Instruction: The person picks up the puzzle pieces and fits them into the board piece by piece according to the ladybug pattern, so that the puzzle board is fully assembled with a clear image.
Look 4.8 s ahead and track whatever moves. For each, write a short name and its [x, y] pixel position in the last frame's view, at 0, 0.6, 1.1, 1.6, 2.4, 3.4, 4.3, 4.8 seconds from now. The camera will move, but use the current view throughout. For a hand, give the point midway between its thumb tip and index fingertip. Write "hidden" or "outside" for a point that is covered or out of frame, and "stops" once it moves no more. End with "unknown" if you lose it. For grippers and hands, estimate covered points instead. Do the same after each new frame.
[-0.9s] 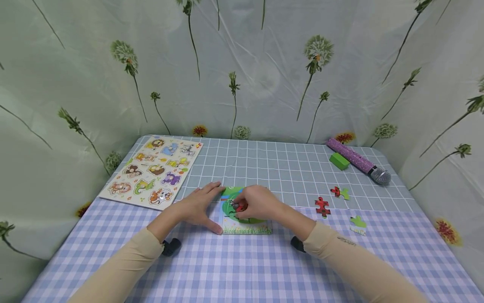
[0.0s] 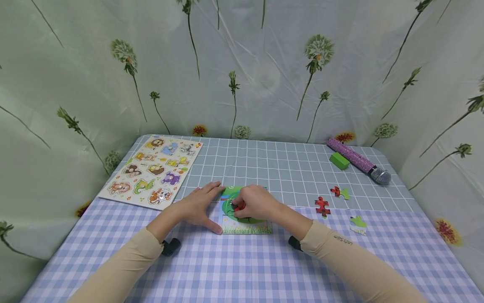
right hand: [230, 212] [231, 213] [230, 213] [227, 211] [228, 211] [251, 205] [300, 200] [301, 205]

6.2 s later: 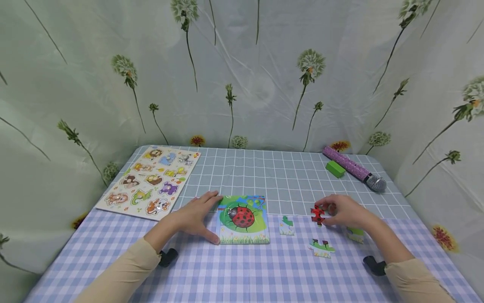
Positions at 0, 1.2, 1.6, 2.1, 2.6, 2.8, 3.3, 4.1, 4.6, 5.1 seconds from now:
red spotted puzzle piece: [318, 215] [280, 207] [262, 210] [247, 215] [244, 215] stops
right hand: [318, 217] [280, 209] [262, 212] [249, 218] [243, 218] stops

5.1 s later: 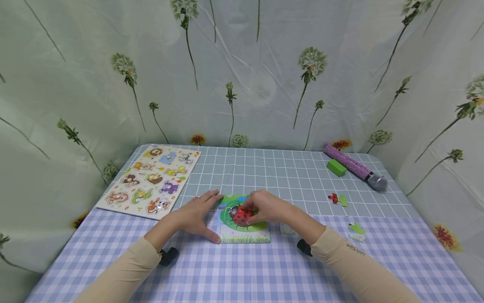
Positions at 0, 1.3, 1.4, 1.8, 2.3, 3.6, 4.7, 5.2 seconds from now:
red and green puzzle piece: [338, 199] [338, 199] [338, 199] [338, 199] [338, 199] [334, 198] [322, 196] [307, 195]
right hand: [242, 219] [308, 197] [315, 196] [333, 195] [343, 199] [335, 201] [322, 199] [308, 198]

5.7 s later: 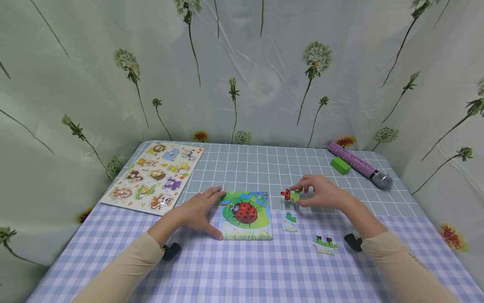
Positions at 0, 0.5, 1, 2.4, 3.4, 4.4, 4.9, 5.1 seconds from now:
red and green puzzle piece: [290, 195] [269, 206] [259, 212] stops
right hand: [292, 198] [270, 209] [261, 216] [257, 217] [283, 219] [287, 225] stops

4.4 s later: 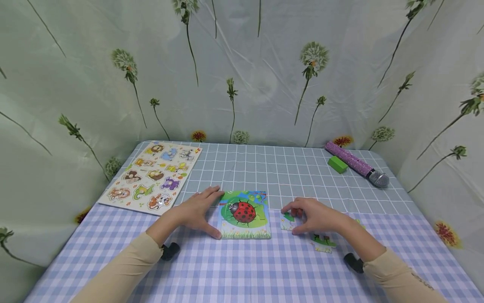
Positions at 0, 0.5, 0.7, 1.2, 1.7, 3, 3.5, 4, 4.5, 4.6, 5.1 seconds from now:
white and dark green corner puzzle piece: [288, 221] [288, 222] [288, 222] [276, 218] [255, 221] [232, 226] stops
right hand: [285, 224] [285, 224] [285, 224] [275, 220] [255, 223] [228, 230] [227, 230] [227, 230] [234, 227] [239, 225] [279, 220]

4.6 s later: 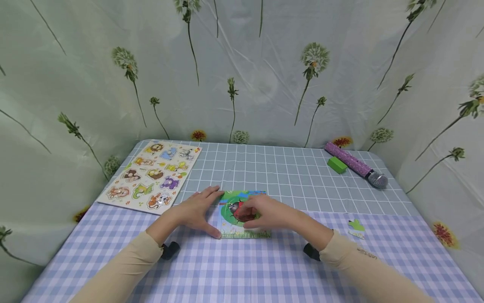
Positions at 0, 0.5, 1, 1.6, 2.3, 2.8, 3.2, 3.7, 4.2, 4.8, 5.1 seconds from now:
ladybug legs puzzle piece: [322, 243] [322, 243] [322, 243] [323, 242] [322, 242] [318, 240] [307, 233] [288, 225] [266, 220] [250, 223] [245, 225]
right hand: [240, 224] [279, 219] [311, 238] [321, 245] [320, 246] [316, 245] [307, 237] [287, 228] [267, 224] [250, 227] [245, 229]

